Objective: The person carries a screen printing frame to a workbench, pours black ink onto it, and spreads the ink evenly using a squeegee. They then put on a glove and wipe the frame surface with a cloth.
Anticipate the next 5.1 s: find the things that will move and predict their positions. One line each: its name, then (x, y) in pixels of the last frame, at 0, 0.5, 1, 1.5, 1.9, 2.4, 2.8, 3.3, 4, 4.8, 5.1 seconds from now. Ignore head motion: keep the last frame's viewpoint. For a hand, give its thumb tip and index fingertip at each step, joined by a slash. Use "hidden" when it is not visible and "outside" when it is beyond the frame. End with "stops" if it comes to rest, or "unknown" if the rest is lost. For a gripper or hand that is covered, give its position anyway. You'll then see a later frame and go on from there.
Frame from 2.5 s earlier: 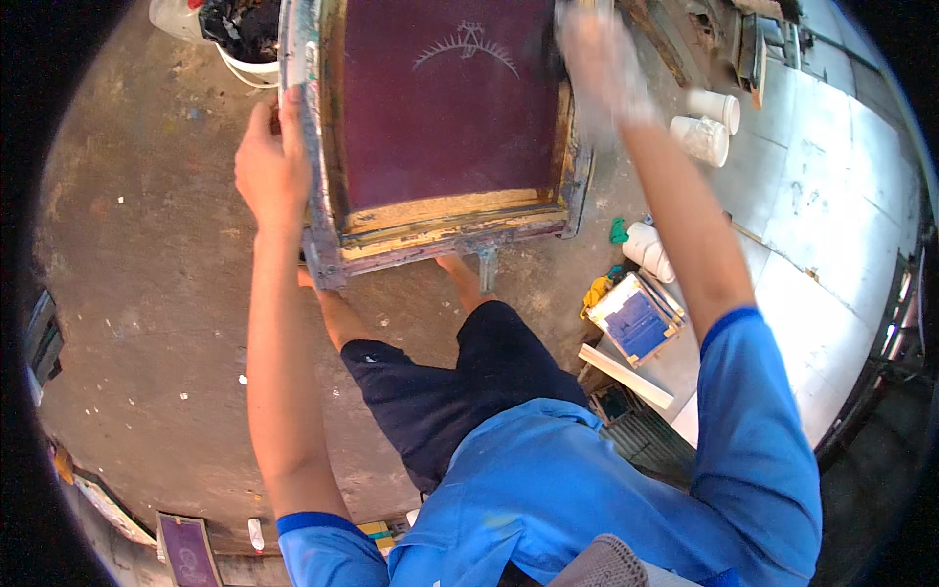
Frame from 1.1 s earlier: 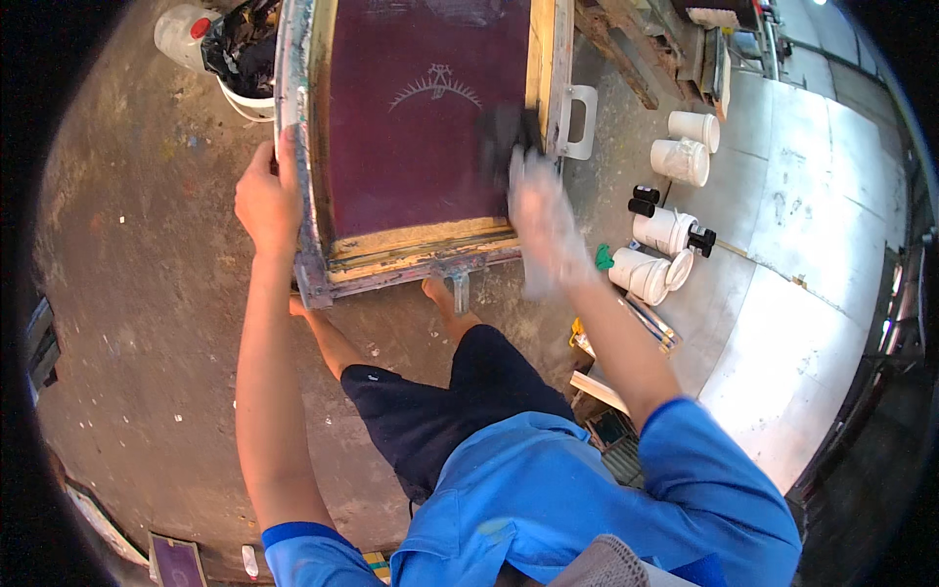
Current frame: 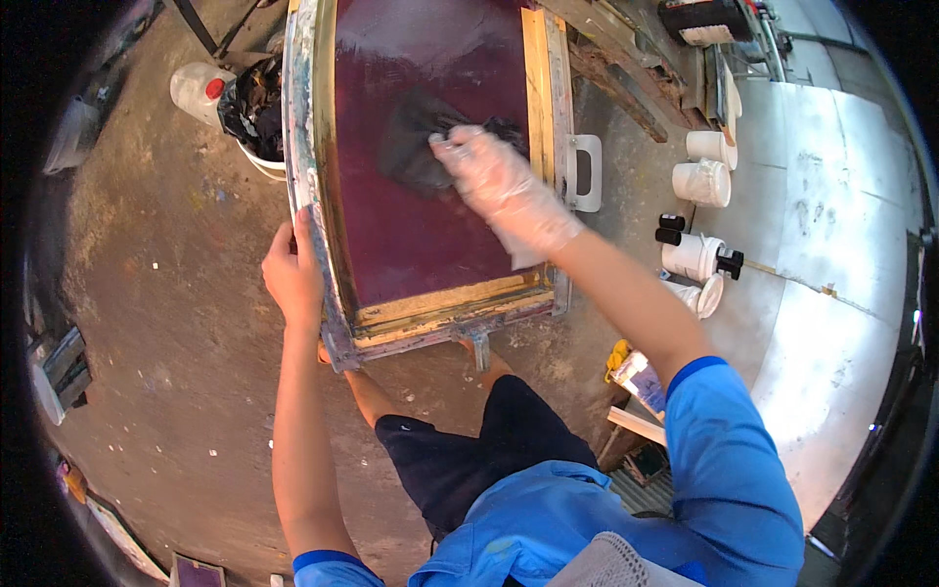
dark gray cloth rag: (425, 141) (447, 158) (472, 109) (501, 68) (491, 38) (344, 252) (336, 248) (332, 148) (472, 228) (522, 92) (515, 245)
left hand: (302, 210)/(306, 236) (305, 210)/(307, 240) (303, 209)/(302, 245) (305, 208)/(307, 235) (298, 214)/(301, 237) (287, 219)/(302, 230) (287, 217)/(307, 229) (290, 212)/(305, 227) (288, 215)/(298, 221) (288, 203)/(299, 222) (291, 210)/(300, 212)
right hand: (466, 148)/(453, 130) (477, 166)/(470, 136) (489, 112)/(517, 83) (515, 95)/(521, 63) (480, 84)/(490, 50) (364, 248)/(365, 248) (354, 244)/(350, 237) (352, 191)/(350, 185) (501, 219)/(493, 207) (549, 88)/(551, 80) (554, 252)/(547, 228)

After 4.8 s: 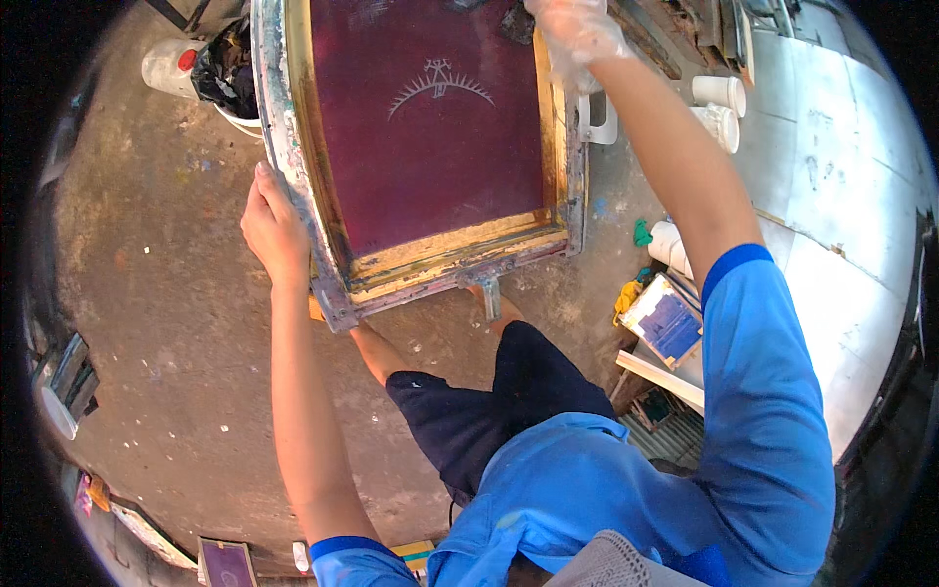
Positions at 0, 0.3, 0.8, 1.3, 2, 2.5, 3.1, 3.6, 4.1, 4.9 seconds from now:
dark gray cloth rag: (514, 21) (518, 181) (493, 87) (519, 105) (502, 46) (355, 267) (313, 165) (320, 154) (443, 239) (538, 186)
left hand: (263, 163)/(280, 182) (267, 170)/(280, 172) (262, 169)/(270, 179) (265, 166)/(275, 170) (263, 164)/(271, 173) (264, 164)/(275, 173) (256, 171)/(265, 176) (260, 163)/(273, 175) (254, 171)/(261, 176) (257, 172)/(264, 170)
right hand: (544, 15)/(545, 8) (561, 187)/(552, 161) (509, 73)/(527, 46) (538, 94)/(519, 62) (544, 35)/(541, 28) (385, 263)/(392, 257) (343, 144)/(339, 134) (337, 150)/(331, 136) (466, 244)/(457, 233) (556, 151)/(552, 147)

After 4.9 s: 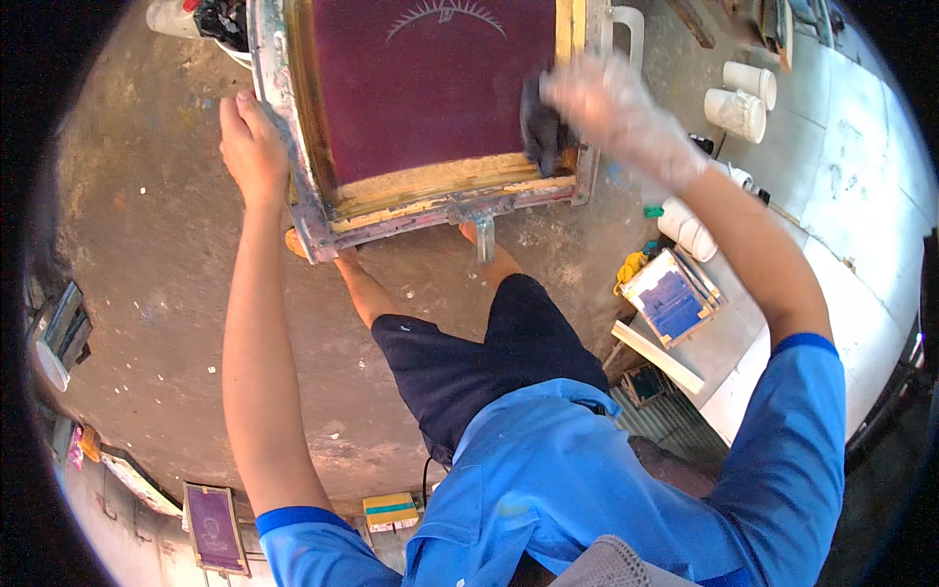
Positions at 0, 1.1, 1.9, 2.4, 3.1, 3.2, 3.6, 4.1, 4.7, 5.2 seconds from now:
dark gray cloth rag: (543, 123) (535, 135) (359, 167) (397, 153) (465, 136) (356, 172) (533, 148) (517, 64) (342, 204) (305, 161)
left hand: (240, 98)/(251, 98) (236, 97)/(245, 99) (237, 98)/(248, 91) (236, 90)/(230, 84) (240, 91)/(242, 87) (241, 89)/(246, 83) (237, 94)/(248, 88) (241, 98)/(252, 95) (241, 98)/(254, 94) (240, 109)/(247, 101)
right hand: (566, 88)/(562, 85) (581, 159)/(564, 137) (400, 211)/(373, 194) (412, 204)/(392, 182) (468, 190)/(448, 159) (381, 200)/(371, 185) (557, 174)/(546, 158) (540, 55)/(518, 20) (370, 198)/(339, 183) (321, 163)/(317, 145)

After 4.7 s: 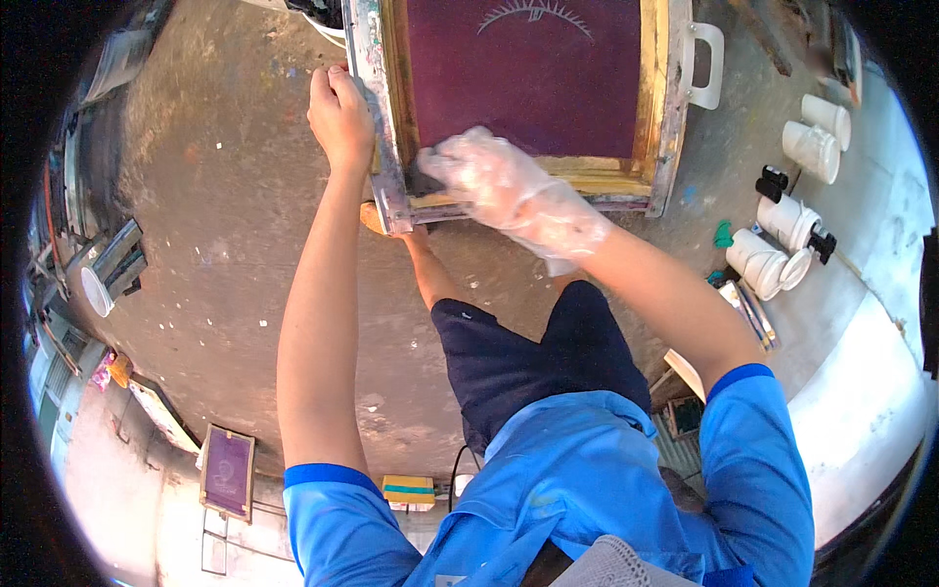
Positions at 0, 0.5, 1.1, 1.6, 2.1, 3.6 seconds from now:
dark gray cloth rag: (425, 182) (395, 135) (384, 101) (613, 175) (615, 170) (590, 182)
right hand: (453, 180)/(425, 162) (411, 139)/(409, 122) (405, 121)/(408, 105) (613, 172)/(607, 167) (619, 171)/(607, 164) (608, 187)/(598, 160)

